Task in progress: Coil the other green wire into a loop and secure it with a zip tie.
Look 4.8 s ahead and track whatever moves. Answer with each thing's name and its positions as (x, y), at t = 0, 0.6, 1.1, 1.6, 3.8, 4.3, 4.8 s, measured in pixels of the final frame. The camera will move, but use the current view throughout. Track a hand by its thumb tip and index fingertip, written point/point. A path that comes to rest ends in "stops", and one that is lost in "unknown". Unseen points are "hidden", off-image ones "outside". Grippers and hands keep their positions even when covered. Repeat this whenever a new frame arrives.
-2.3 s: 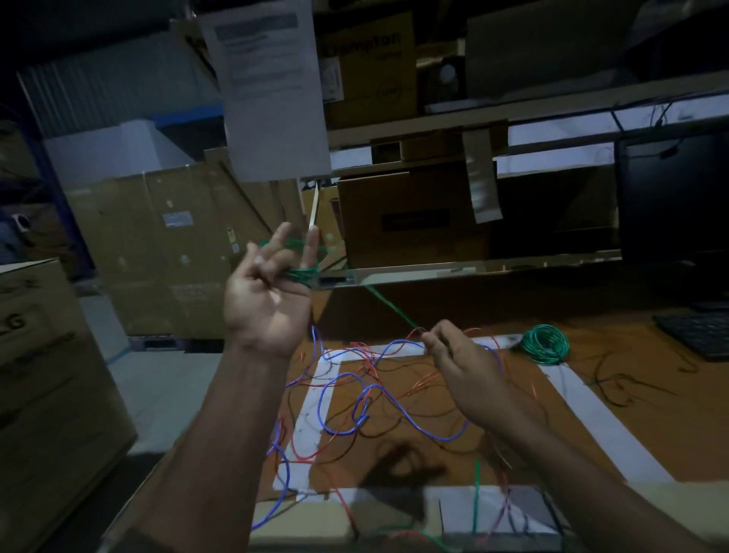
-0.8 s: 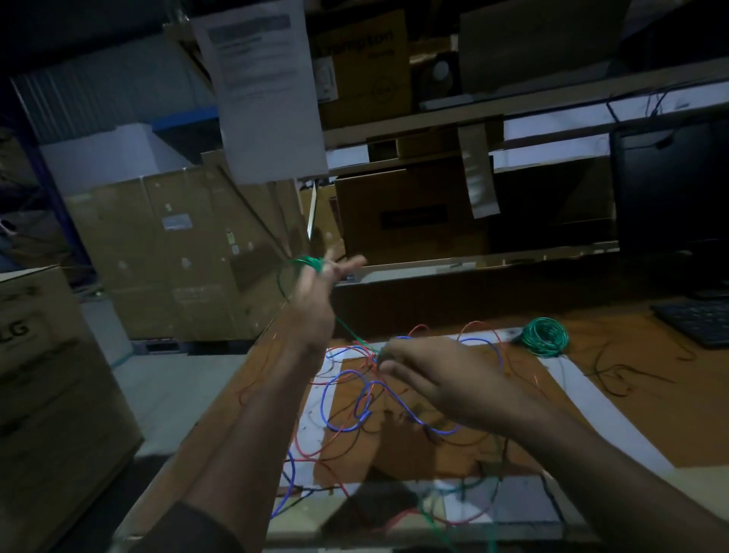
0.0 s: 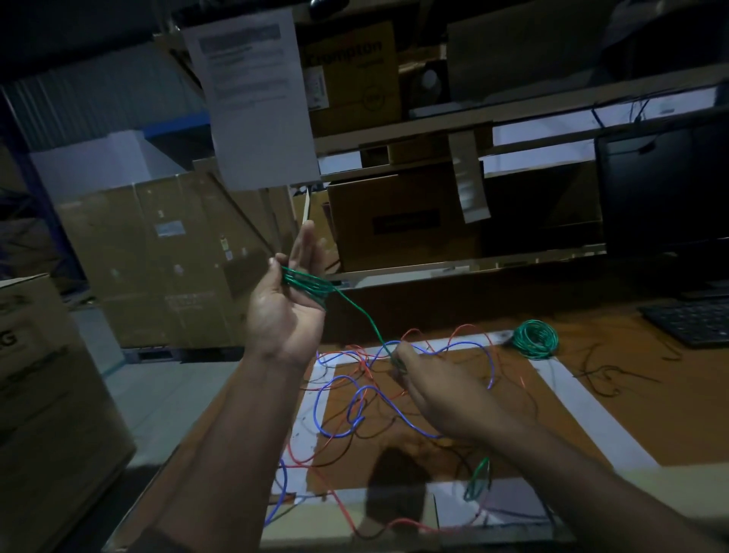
green wire: (309, 285) (371, 299) (310, 291) (362, 301) (298, 274) (382, 319) (363, 307)
left hand: (284, 252)/(291, 247) (371, 293)/(392, 314) (286, 252)/(299, 251) (367, 298)/(384, 322) (277, 247)/(312, 236) (369, 291)/(373, 327) (348, 282)/(356, 308)
right hand: (390, 369)/(400, 366) (424, 273)/(425, 287) (405, 339)/(414, 343) (400, 311)/(395, 311) (396, 370)/(391, 376) (413, 338)/(411, 335) (421, 327)/(419, 314)

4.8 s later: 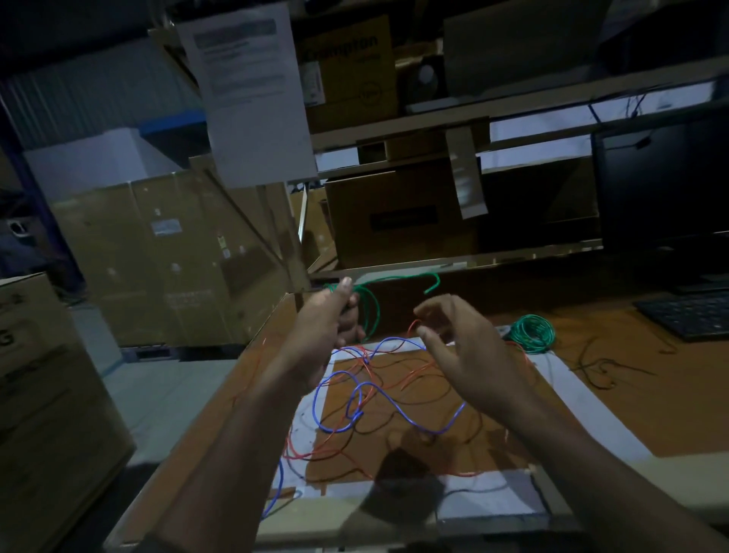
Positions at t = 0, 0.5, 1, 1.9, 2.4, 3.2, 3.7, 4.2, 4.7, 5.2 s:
green wire: (362, 303) (380, 315) (374, 321) (386, 333) (385, 338) (388, 357) (395, 356) (393, 333) (391, 327) (395, 334)
left hand: (347, 278)/(355, 304) (369, 298)/(372, 325) (391, 311)/(393, 327) (367, 302)/(354, 325) (370, 300)/(364, 331) (385, 320)/(387, 346) (384, 315)/(387, 345) (371, 308)/(382, 331) (366, 304)/(375, 332) (378, 305)/(398, 330)
right hand: (420, 323)/(418, 309) (445, 302)/(441, 289) (434, 320)/(425, 308) (409, 309)/(387, 300) (397, 324)/(380, 315) (404, 336)/(387, 320) (402, 332)/(388, 313) (401, 315)/(391, 287) (428, 284)/(427, 299) (401, 318)/(390, 294)

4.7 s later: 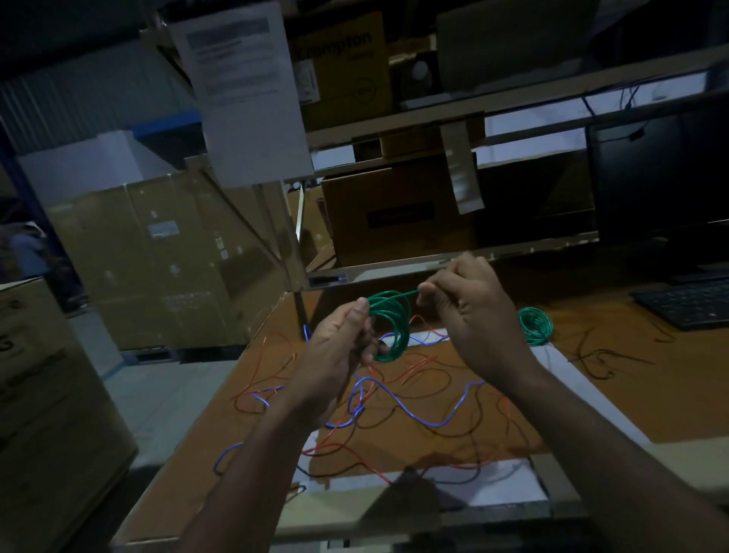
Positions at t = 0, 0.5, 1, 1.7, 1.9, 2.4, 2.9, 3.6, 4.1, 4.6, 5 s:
green wire: (388, 323) (392, 330) (403, 351) (395, 341) (404, 344) (387, 330) (402, 350) (419, 355) (426, 343) (443, 352) (480, 332)
left hand: (364, 300)/(373, 328) (376, 300)/(396, 325) (390, 304)/(401, 341) (372, 300)/(389, 335) (379, 306)/(399, 338) (359, 295)/(378, 319) (404, 341)/(400, 333) (414, 332)/(423, 354) (405, 310)/(417, 347) (424, 313)/(436, 341) (453, 306)/(466, 324)
right hand: (424, 278)/(424, 294) (399, 314)/(387, 290) (409, 329)/(386, 312) (431, 302)/(425, 292) (419, 305)/(417, 298) (394, 325)/(393, 313) (412, 338)/(399, 340) (425, 333)/(405, 325) (436, 328)/(424, 306) (455, 329)/(431, 310) (494, 323)/(476, 299)

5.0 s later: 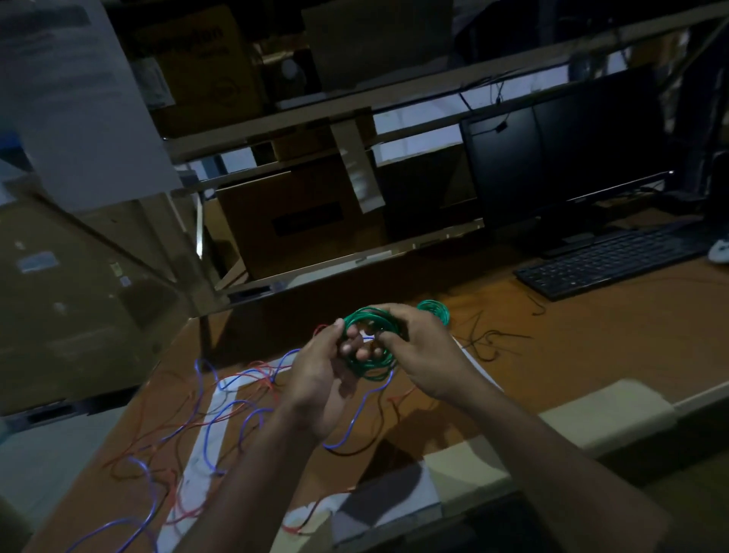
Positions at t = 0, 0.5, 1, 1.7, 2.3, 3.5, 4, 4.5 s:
green wire: (370, 340) (436, 333) (439, 339) (442, 341) (435, 338) (401, 322) (405, 325) (401, 321)
black zip tie: hidden hidden hidden (497, 325) (503, 325) (447, 314) (420, 335) (408, 337)
left hand: (341, 317)/(353, 334) (412, 303)/(423, 325) (418, 314)/(426, 331) (419, 316)/(434, 328) (411, 312)/(423, 326) (379, 305)/(385, 320) (383, 303)/(397, 317) (380, 300)/(399, 313)
right hand: (384, 328)/(365, 305) (492, 299)/(487, 293) (505, 327)/(505, 328) (499, 326)/(504, 333) (517, 319)/(501, 319) (467, 325)/(452, 322) (435, 336)/(421, 343) (417, 331)/(415, 335)

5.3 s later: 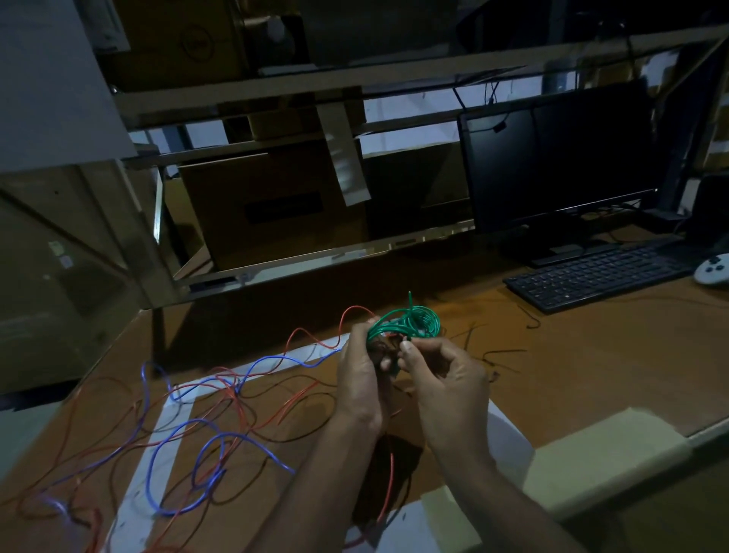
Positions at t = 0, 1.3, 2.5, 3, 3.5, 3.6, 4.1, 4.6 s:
black zip tie: (400, 339) (393, 324) (396, 324) stops
left hand: (379, 317)/(400, 328) (381, 311)/(389, 310) (385, 313)/(391, 314) (387, 314)/(392, 314) (389, 314)/(395, 316) stops
right hand: (409, 342)/(406, 338) (405, 312)/(401, 299) (408, 318)/(406, 309) stops

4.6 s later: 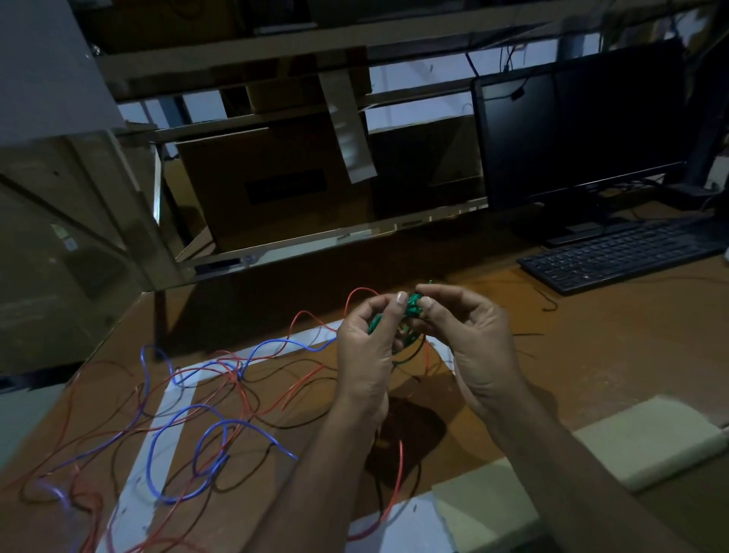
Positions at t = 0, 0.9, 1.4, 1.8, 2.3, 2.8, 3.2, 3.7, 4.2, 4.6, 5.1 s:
green wire: (401, 320) (401, 322) (400, 320) (406, 321) (406, 320) (402, 321) (396, 325) (390, 327) (398, 323) (440, 317) (491, 259)
black zip tie: (411, 304) (409, 307) (408, 308) (413, 305) (420, 304) (428, 303) (437, 300) (434, 304) (424, 317) (466, 313) (513, 252)
left hand: (400, 295)/(408, 297) (396, 296)/(405, 299) (397, 295)/(404, 295) (406, 299)/(416, 299) (403, 293)/(413, 296) (390, 292)/(402, 295) (398, 290)/(398, 289) (392, 291)/(384, 292) (378, 290)/(381, 295) (388, 294)/(388, 290) (374, 293)/(377, 292)
right hand: (425, 301)/(421, 288) (419, 305)/(419, 299) (419, 303)/(425, 291) (423, 302)/(422, 294) (431, 292)/(429, 291) (446, 288)/(440, 288) (461, 284)/(455, 282) (449, 285)/(444, 281) (404, 328)/(408, 311) (451, 312)/(450, 305) (499, 254)/(503, 250)

